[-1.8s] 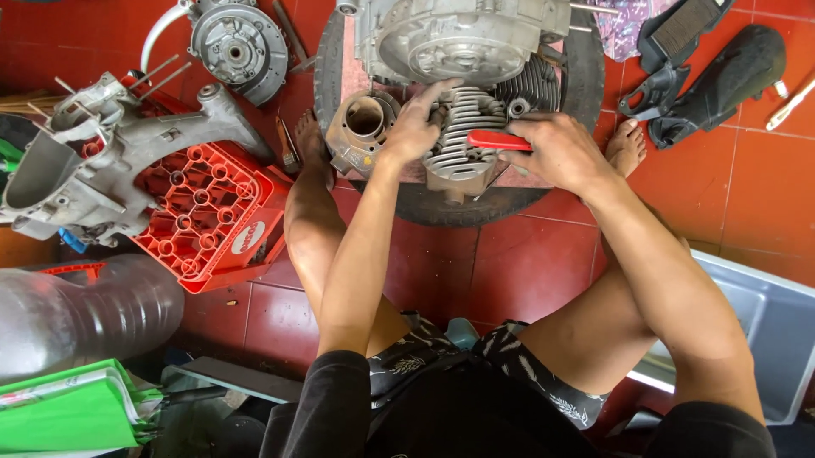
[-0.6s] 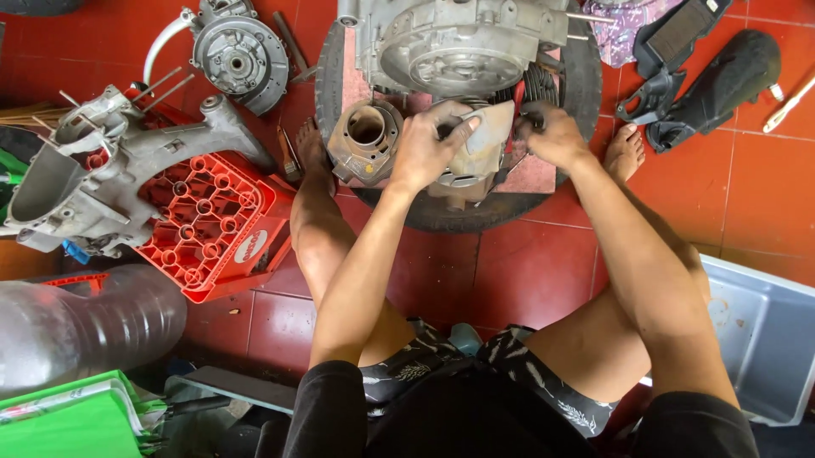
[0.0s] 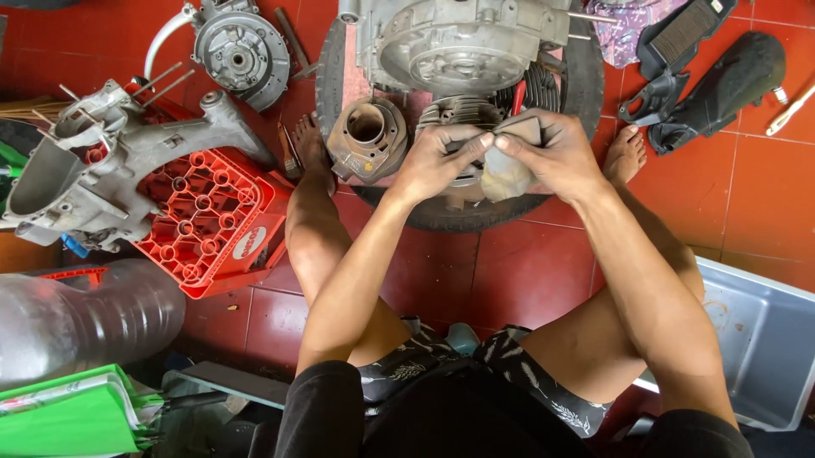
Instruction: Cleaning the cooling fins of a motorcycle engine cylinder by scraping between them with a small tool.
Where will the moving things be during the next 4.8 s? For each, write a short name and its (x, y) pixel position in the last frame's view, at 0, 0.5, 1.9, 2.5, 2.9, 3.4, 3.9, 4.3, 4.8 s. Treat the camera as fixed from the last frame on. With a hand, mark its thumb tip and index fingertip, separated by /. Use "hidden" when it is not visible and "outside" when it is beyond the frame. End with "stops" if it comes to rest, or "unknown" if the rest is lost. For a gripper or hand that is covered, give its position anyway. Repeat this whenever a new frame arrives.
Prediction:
silver finned cylinder head: (456, 125) (456, 125) (465, 135) stops
left hand: (487, 138)/(494, 145) (489, 147)/(496, 146) (469, 180)/(469, 107) (470, 181)/(472, 107) (474, 184)/(476, 106) (479, 184)/(453, 97) stops
right hand: (499, 144)/(502, 134) (508, 158)/(506, 147) (513, 164)/(513, 155) (517, 162)/(520, 167) (513, 165)/(518, 165) (520, 159)/(516, 162) (529, 169)/(526, 168) (528, 169)/(514, 164) (535, 169)/(528, 172)

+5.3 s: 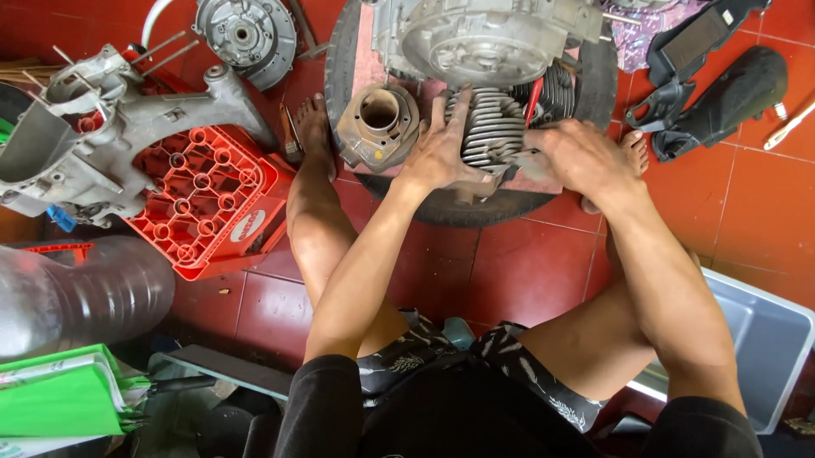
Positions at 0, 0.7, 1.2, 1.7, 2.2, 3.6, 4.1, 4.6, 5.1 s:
piece of grey sandpaper: (531, 163) (528, 162) (529, 163) (526, 161) (526, 163) (523, 154) (511, 152) (515, 149) (529, 145)
silver finned cylinder head: (484, 129) (482, 129) (484, 130) (482, 130) (484, 130) (485, 120) (488, 111) stops
left hand: (487, 179)/(465, 88) (486, 178)/(463, 87) (485, 180)/(464, 90) (486, 179)/(462, 90) (486, 178)/(464, 90) (473, 171)/(467, 81) stops
right hand: (541, 164)/(537, 166) (528, 160)/(530, 158) (527, 159)/(530, 155) (525, 165)/(524, 159) (527, 163)/(520, 160) (540, 165)/(529, 142) (524, 171)/(511, 149) (527, 172)/(516, 150) (537, 175)/(519, 146)

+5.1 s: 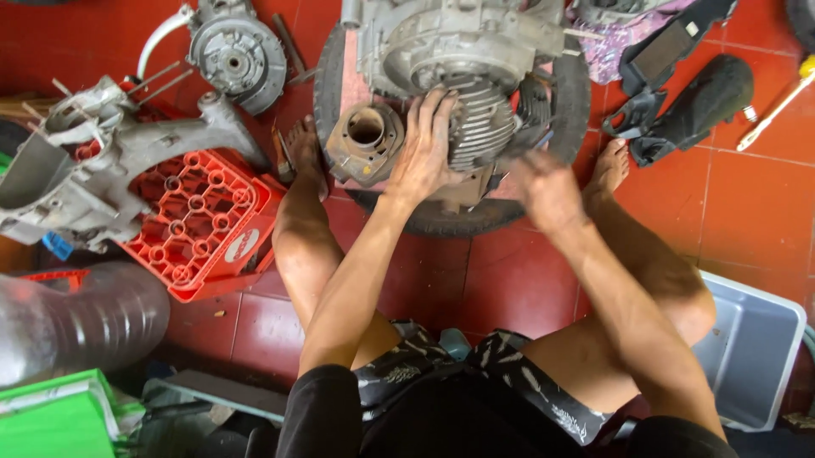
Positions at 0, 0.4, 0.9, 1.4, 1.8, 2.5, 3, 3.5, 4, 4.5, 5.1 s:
piece of grey sandpaper: (512, 155) (529, 137) (526, 143) (507, 154) (544, 136) (524, 130) (482, 137) (490, 131) (518, 144) (522, 149) (512, 155)
left hand: (460, 177)/(453, 95) (465, 174)/(452, 94) (470, 170)/(454, 93) stops
right hand: (522, 183)/(502, 156) (524, 167)/(517, 151) (523, 165)/(515, 149) (521, 165)/(515, 147) (568, 125)/(579, 111) (535, 127)/(547, 109) (508, 157)/(506, 133) (494, 144)/(498, 136) (530, 160)/(521, 141) (521, 154)/(520, 145) (524, 160)/(507, 149)

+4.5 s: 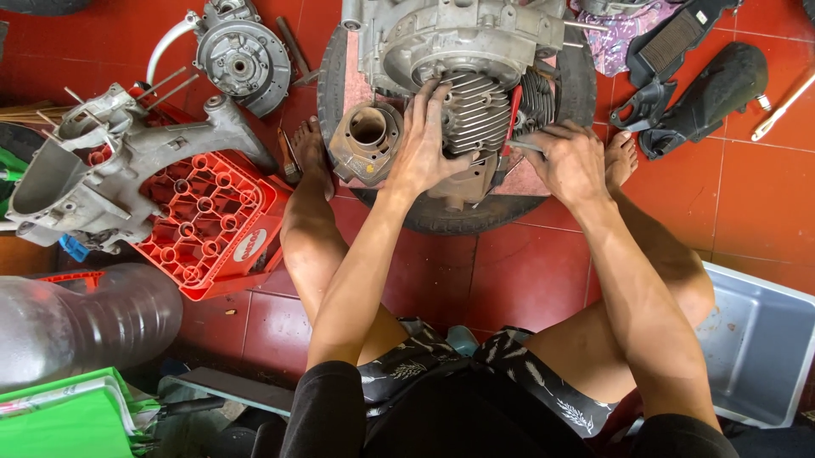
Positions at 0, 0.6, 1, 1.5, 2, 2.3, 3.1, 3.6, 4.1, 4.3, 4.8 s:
piece of grey sandpaper: (523, 145) (514, 151) (526, 127) (503, 138) (498, 155) (504, 155) (511, 153) (510, 154) (511, 153) (508, 156) (515, 150)
right hand: (523, 150)/(521, 141) (526, 156)/(508, 145) (533, 146)/(522, 108) (509, 157)/(509, 110) (517, 161)/(507, 146) (522, 160)/(512, 143) (530, 151)/(524, 139) (527, 151)/(522, 141) (530, 147)/(526, 142) (526, 155)/(521, 145) (537, 145)/(530, 136)

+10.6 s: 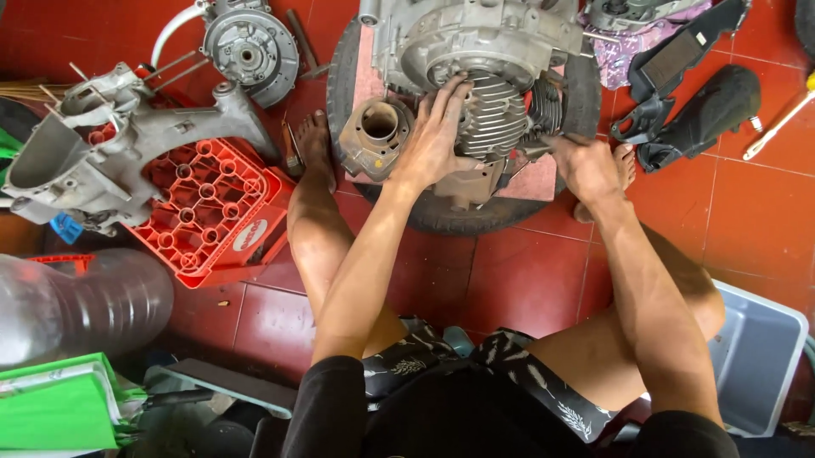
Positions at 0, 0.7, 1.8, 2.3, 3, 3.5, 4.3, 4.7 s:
piece of grey sandpaper: (535, 150) (523, 148) (525, 149) (524, 152) (515, 152) (526, 142) stops
right hand: (559, 152)/(547, 137) (550, 156)/(535, 134) (546, 154)/(537, 136) (551, 164)/(535, 137) (547, 159)/(532, 141) (549, 152)/(535, 130) (549, 146)/(545, 135) (541, 139)/(544, 144)

